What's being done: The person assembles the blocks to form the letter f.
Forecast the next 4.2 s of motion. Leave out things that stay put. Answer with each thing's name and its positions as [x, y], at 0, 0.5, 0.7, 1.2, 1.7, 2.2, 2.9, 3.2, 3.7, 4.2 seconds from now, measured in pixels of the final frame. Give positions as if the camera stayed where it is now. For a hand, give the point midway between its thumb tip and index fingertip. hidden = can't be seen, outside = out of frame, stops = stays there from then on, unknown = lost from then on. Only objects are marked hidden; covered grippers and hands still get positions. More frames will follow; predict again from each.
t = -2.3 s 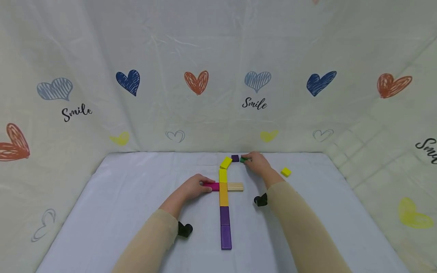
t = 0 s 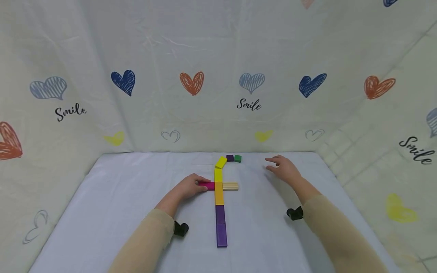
small yellow block: [279, 171] [279, 170] [278, 171] [279, 171] [275, 169] [261, 166] [245, 163] stops
right hand: [272, 164] [285, 169] [285, 171] [286, 171] [282, 169] [268, 166] [251, 166] stops

